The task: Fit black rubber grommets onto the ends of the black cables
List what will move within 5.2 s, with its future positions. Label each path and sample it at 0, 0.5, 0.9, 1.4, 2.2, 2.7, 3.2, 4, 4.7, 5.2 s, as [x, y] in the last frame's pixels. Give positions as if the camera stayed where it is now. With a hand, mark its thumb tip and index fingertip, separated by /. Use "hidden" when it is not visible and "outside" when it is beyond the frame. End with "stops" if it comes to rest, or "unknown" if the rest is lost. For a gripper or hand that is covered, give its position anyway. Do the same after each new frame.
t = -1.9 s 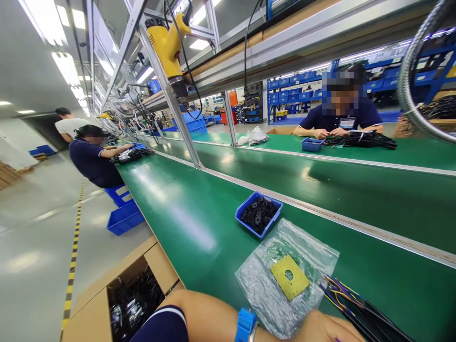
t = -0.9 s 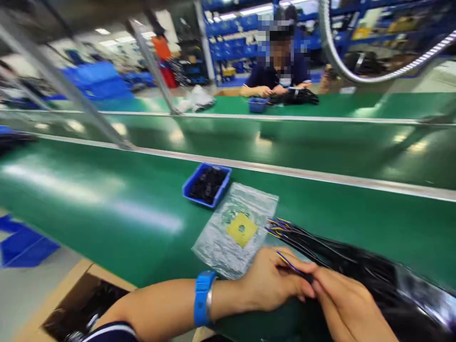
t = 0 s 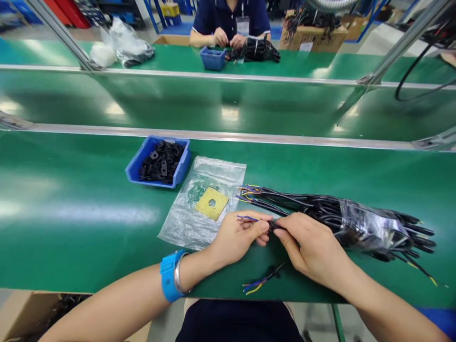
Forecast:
bundle of black cables: [341, 221] [341, 222] [341, 222] [341, 222] [340, 224] [340, 223] [339, 223] [335, 223] [338, 226] [331, 225]
black rubber grommet: [272, 226] [282, 236] [274, 232] [268, 236] [261, 247] [264, 241] [264, 241] [264, 241] [264, 241] hidden
left hand: [272, 225]/[272, 220] [287, 250]/[288, 233] [268, 251]/[269, 212] [249, 219]/[257, 226] [254, 254]/[251, 261] [261, 266]/[259, 272] [250, 220]/[256, 215] [266, 273]/[255, 265] [244, 217]/[249, 197] [246, 215]/[251, 217]
right hand: [280, 232]/[276, 231] [286, 235]/[294, 252] [282, 233]/[278, 240] [289, 263]/[293, 273] [276, 249]/[268, 244] [280, 257]/[282, 271] [277, 223]/[277, 231] [272, 222]/[270, 231] [271, 212]/[269, 213] [262, 220]/[256, 219]

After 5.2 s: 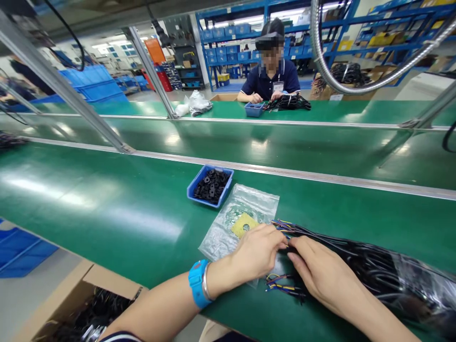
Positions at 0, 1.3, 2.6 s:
bundle of black cables: [381, 276] [384, 273] [400, 277]
black rubber grommet: hidden [253, 230] [283, 243]
left hand: [280, 244]/[284, 248] [250, 235]/[252, 236] [284, 249]/[281, 235]

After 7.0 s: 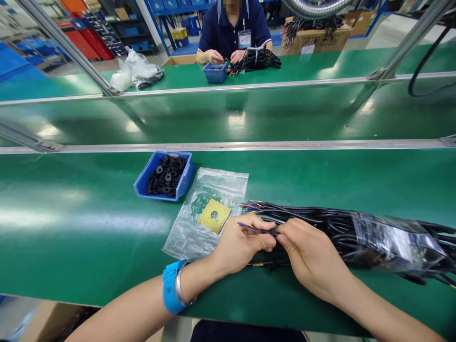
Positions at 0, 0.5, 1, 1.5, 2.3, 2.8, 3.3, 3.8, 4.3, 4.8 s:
bundle of black cables: [353, 239] [361, 245] [350, 246] [338, 245] [247, 226] [247, 226] [293, 234] [343, 242] [354, 247] [352, 243]
black rubber grommet: [274, 232] [271, 237] [266, 242] hidden hidden hidden hidden hidden hidden hidden
black rubber grommet: hidden hidden hidden hidden hidden hidden [220, 204] [224, 213] [253, 232] [252, 229]
left hand: [281, 242]/[273, 229] [275, 252]/[274, 228] [254, 245]/[263, 239] [232, 232]/[240, 222] [165, 181]/[170, 176] [155, 175]/[161, 167] [215, 206]/[223, 205] [221, 220]/[222, 226] [254, 229]/[244, 231] [253, 228]/[243, 229]
right hand: [283, 235]/[282, 251] [280, 238]/[281, 253] [278, 246]/[270, 247] [270, 228]/[268, 217] unknown

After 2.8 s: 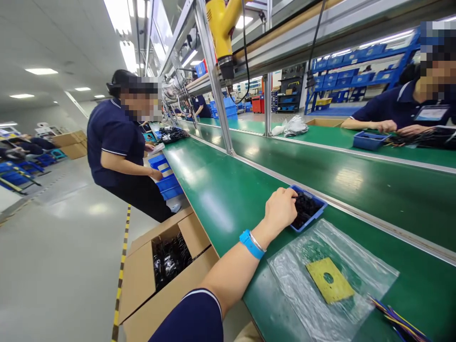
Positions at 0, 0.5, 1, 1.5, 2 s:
bundle of black cables: [417, 332] outside hidden hidden hidden
black rubber grommet: hidden [354, 272] [350, 285] outside outside
left hand: [294, 201]/[298, 197] [346, 268]/[357, 276] [343, 287]/[340, 295] outside/[401, 339] outside/[399, 336]

